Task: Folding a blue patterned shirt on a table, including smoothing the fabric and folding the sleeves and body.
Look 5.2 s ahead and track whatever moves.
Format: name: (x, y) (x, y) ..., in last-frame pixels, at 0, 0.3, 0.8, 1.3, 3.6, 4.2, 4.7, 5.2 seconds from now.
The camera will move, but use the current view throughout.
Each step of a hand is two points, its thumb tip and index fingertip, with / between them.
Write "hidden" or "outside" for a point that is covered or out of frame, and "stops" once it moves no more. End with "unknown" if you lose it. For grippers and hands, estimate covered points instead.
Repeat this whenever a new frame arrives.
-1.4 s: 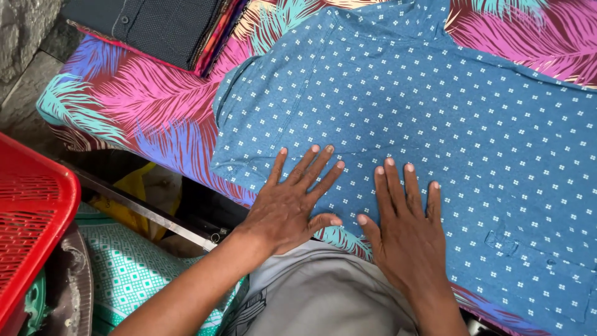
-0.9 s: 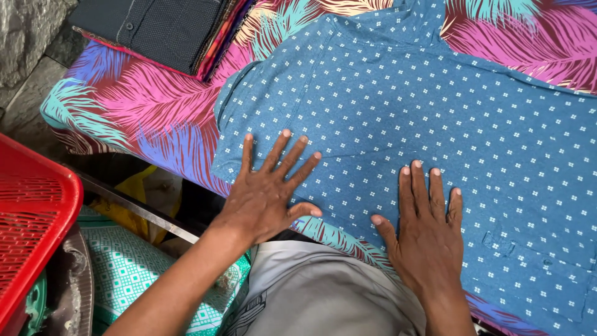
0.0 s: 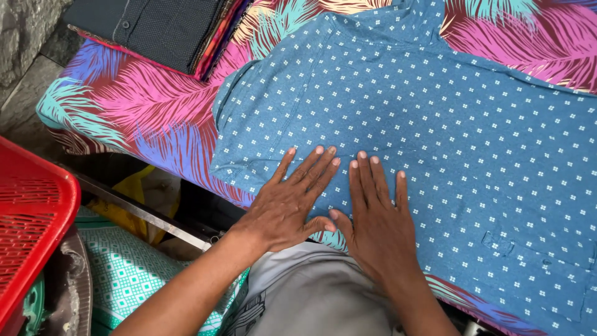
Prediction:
blue patterned shirt: (418, 147) (418, 147) (417, 152) (414, 150) (418, 148) (414, 144) (412, 142) (427, 157)
left hand: (337, 229)/(340, 164) (330, 224)/(331, 160) (232, 177)/(239, 167) (223, 182)/(230, 176) (256, 160)/(262, 157) (214, 177)/(217, 121) (308, 159)/(302, 137) (308, 143)/(290, 140)
right hand: (331, 210)/(352, 164) (335, 212)/(357, 164) (346, 214)/(344, 203) (371, 217)/(362, 205) unknown

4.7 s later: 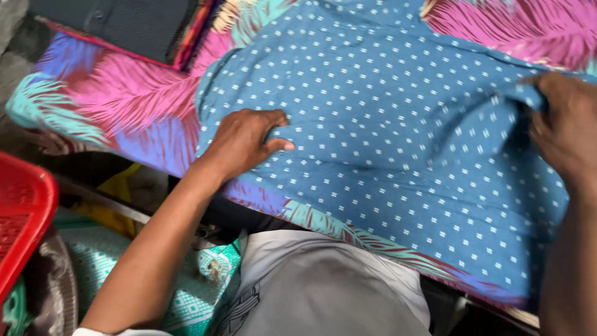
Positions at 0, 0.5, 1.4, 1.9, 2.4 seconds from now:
blue patterned shirt: (396, 126) (409, 140) (396, 141) (414, 132) (407, 129)
left hand: (293, 147)/(287, 125) (292, 130)/(275, 128) (318, 111)/(319, 75) (240, 165)/(248, 121) (251, 160)/(242, 124)
right hand: (537, 113)/(520, 86) (520, 179)/(535, 147) outside unknown

